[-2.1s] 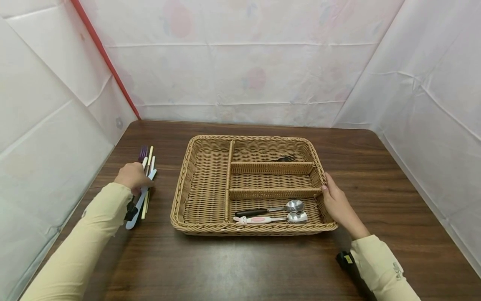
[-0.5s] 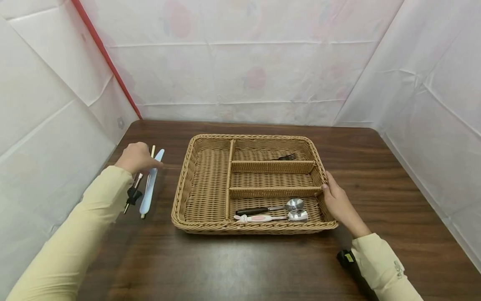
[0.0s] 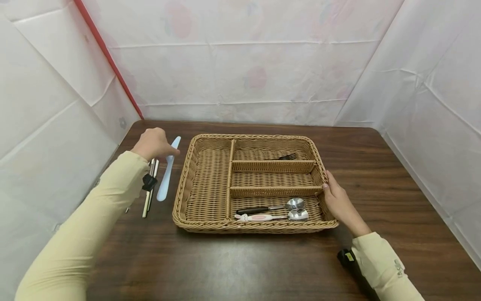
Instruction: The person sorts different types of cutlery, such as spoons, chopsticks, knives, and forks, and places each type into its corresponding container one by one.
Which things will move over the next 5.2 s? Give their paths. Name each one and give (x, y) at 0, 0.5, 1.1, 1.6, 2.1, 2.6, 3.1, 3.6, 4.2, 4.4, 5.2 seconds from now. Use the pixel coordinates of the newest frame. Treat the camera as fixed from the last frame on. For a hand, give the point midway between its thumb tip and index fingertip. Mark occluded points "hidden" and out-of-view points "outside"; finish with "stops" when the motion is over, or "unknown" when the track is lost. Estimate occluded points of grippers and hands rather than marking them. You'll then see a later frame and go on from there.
light blue plastic knife: (169, 168) (189, 166) (204, 170) (212, 177) (213, 180) stops
left hand: (165, 155) (185, 152) (201, 156) (211, 163) (211, 167) (209, 169) (209, 169) (209, 168) (181, 149) (166, 153) (149, 175)

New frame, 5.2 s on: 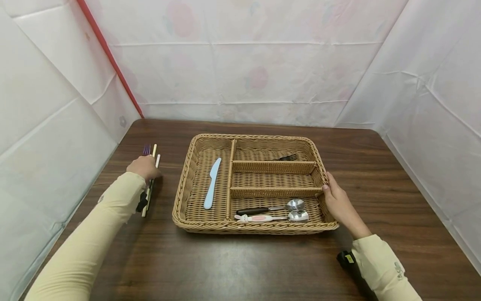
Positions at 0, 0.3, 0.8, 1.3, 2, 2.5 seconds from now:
metal chopstick with white handle: (153, 177) (155, 178) (156, 177) (156, 172) (161, 156) (187, 145)
left hand: (148, 174) (149, 173) (153, 176) (152, 173) (157, 155) (182, 147)

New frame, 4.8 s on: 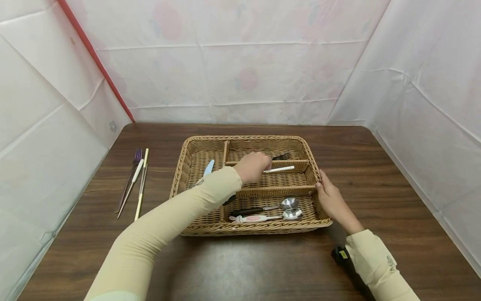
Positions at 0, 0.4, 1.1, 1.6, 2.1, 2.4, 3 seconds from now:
metal chopstick with white handle: (264, 171) (262, 175) (261, 179) (260, 183) stops
left hand: (256, 170) (255, 174) (258, 178) (259, 182) (255, 182) (255, 182) (242, 162)

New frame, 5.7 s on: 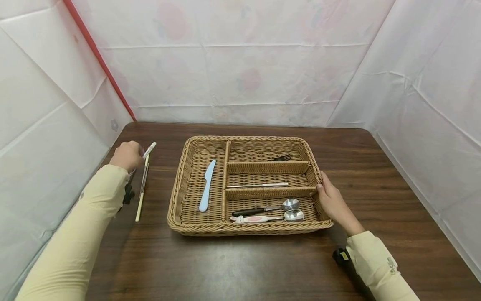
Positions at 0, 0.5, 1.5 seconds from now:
chopstick with patterned white handle: (136, 165) (150, 153) (218, 154)
left hand: (134, 159) (151, 146) (220, 148)

